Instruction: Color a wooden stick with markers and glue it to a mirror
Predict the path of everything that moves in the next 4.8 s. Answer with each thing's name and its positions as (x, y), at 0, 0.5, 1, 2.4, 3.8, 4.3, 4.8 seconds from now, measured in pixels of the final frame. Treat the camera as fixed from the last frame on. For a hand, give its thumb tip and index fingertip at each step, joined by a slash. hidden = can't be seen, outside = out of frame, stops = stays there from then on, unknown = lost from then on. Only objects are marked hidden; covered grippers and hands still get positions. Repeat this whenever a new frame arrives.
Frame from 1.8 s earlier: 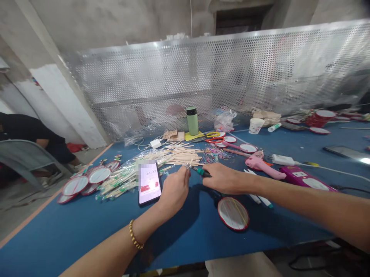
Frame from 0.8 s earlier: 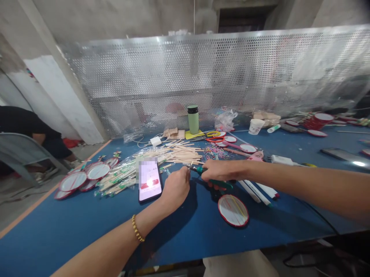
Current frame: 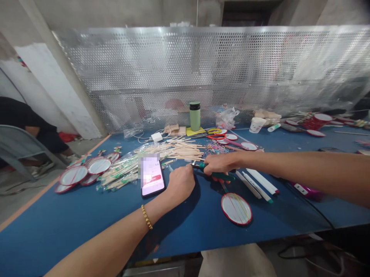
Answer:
green-handled cutting pliers: (202, 165) (198, 161) (197, 162) (216, 152) (197, 141) stops
plastic bag of colorful bands: (226, 118) (226, 118) (226, 118) (226, 118) hidden (225, 120) (234, 107)
left hand: (186, 172)/(189, 175) (180, 166)/(184, 167) (181, 168)/(185, 170) (182, 169)/(189, 163) (191, 174)/(200, 169) (191, 174)/(200, 171) (192, 176)/(201, 174)
right hand: (210, 177)/(209, 180) (202, 171)/(203, 172) (203, 173)/(205, 173) (217, 163)/(215, 162) unknown

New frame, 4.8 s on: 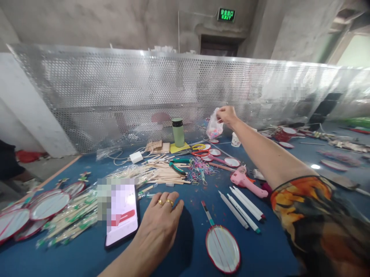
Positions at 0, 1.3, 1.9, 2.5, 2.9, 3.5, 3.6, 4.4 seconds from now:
plastic bag of colorful bands: (214, 125) (182, 200) (179, 205) (169, 210) (162, 219) (166, 206) (170, 202) (193, 139)
left hand: (172, 209)/(183, 205) (172, 223)/(174, 227) (155, 222)/(154, 229) (139, 233)/(144, 243) (126, 211)/(137, 209) (141, 181)/(148, 172) (141, 180)/(148, 171) (162, 184)/(162, 179)
right hand: (212, 115)/(213, 115) (194, 198)/(190, 204) (192, 186)/(184, 182) (189, 196)/(177, 194) (159, 201)/(158, 205) (158, 201)/(146, 172) (165, 192)/(157, 176) (183, 114)/(190, 116)

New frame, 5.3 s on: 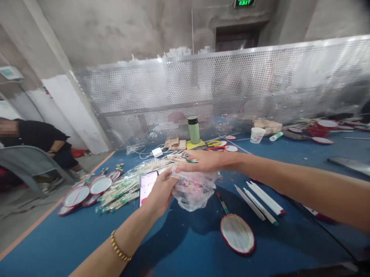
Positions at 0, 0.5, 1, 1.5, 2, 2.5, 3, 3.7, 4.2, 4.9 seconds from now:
green-handled cutting pliers: (191, 160) (191, 160) (191, 160) (191, 160) (191, 160) (191, 160) (193, 164) (197, 171) (217, 164) (275, 149)
plastic bag of colorful bands: (194, 189) (187, 186) (187, 187) (214, 122) (217, 138) stops
left hand: (186, 178)/(184, 168) (181, 168)/(185, 167) (182, 167)/(186, 169) (176, 160)/(175, 161) (177, 166)/(176, 163) (170, 187)/(173, 194) (173, 187)/(179, 189) (195, 179)/(192, 184) (193, 182)/(193, 190) (184, 201)/(186, 203)
right hand: (178, 166)/(176, 156) (201, 172)/(187, 165) (194, 188)/(191, 187) (218, 108)/(214, 111) (218, 132)/(220, 128) (192, 158)/(193, 156) (188, 155)/(191, 150) (210, 177)/(215, 193) (217, 179)/(209, 175) (281, 153)/(262, 140)

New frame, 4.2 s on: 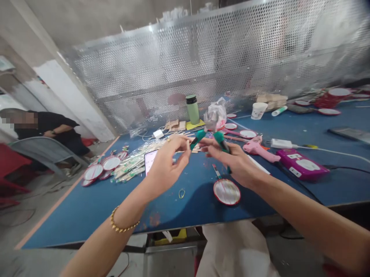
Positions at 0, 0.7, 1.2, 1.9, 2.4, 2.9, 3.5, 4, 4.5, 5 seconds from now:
green-handled cutting pliers: (208, 136) (261, 115) (267, 127) (202, 153) (197, 158) (196, 158) (197, 158) (196, 160) stops
thin wooden stick: hidden hidden hidden (173, 149) (175, 150) (178, 152) (180, 152) stops
left hand: (186, 151)/(185, 158) (183, 172)/(185, 173) (197, 144)/(201, 148) (178, 151)/(178, 153) (179, 152)/(176, 154) (182, 154)/(179, 157) (182, 156)/(182, 156) (182, 155)/(181, 160) stops
right hand: (206, 147)/(201, 146) (264, 118)/(249, 107) (263, 131)/(243, 125) (206, 165)/(196, 162) (200, 169)/(189, 162) (200, 169)/(192, 165) (203, 167)/(196, 165) (200, 169)/(193, 160) (202, 171)/(195, 165) (201, 171)/(194, 164)

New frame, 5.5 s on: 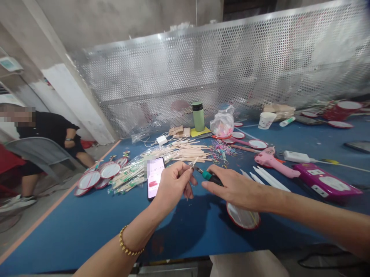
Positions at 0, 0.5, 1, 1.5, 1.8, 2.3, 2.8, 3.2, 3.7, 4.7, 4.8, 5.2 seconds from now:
green-handled cutting pliers: (207, 175) (204, 172) (202, 170) (205, 168) (206, 170) (205, 172) (206, 171) (206, 170) (215, 163) (193, 147) (193, 149) (199, 148)
thin wooden stick: (194, 163) (193, 166) (192, 165) (195, 164) (197, 168) (197, 170) (196, 167) hidden hidden (184, 170) (184, 170) (192, 168)
left hand: (195, 169)/(193, 176) (194, 171)/(193, 179) (193, 169)/(193, 181) (194, 167)/(196, 179) (194, 172)/(197, 183) (194, 172)/(197, 182) (193, 171)/(198, 181) (192, 170)/(197, 178) (186, 167)/(190, 174) (177, 160)/(181, 157) (174, 159)/(178, 156) (185, 170)/(188, 174)
right hand: (203, 181)/(207, 181) (209, 181)/(213, 187) (200, 181)/(209, 187) (209, 176)/(218, 187) (210, 178)/(217, 188) (209, 178)/(215, 187) (206, 179)/(212, 186) (206, 177)/(212, 184) (209, 168)/(215, 176) (189, 153)/(194, 148) (189, 153)/(194, 147) (221, 170)/(223, 175)

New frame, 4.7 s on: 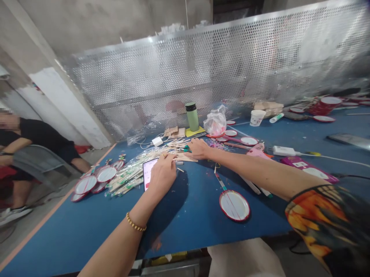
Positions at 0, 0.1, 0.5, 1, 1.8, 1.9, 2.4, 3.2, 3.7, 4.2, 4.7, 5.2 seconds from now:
pink hot glue gun: (258, 152) (258, 152) (258, 152) (258, 152) (258, 152) (258, 152) (259, 153) (269, 149) (264, 166) (262, 175) (259, 178) (259, 178)
thin wooden stick: (180, 169) (180, 169) (187, 167) (197, 163) (237, 180) (235, 177) (217, 173) (217, 173) (216, 170) (216, 171) (218, 172) (219, 172)
left hand: (172, 161)/(176, 158) (170, 160)/(174, 157) (181, 170)/(185, 174) (195, 166)/(197, 164) (229, 182)/(229, 189) (225, 178)/(227, 185) (209, 172)/(212, 176) (207, 173)/(211, 177) (208, 171)/(211, 176) (208, 171)/(211, 177) (211, 172)/(213, 178) (212, 171)/(213, 178)
right hand: (184, 154)/(190, 148) (185, 154)/(190, 147) (215, 168)/(218, 172) (228, 167)/(227, 170) (277, 161)/(272, 165) (297, 147)/(289, 151) (262, 154)/(266, 157) (269, 157)/(267, 158) (263, 172)/(256, 184) (258, 184)/(251, 195) (255, 187)/(251, 198) (254, 188)/(253, 200)

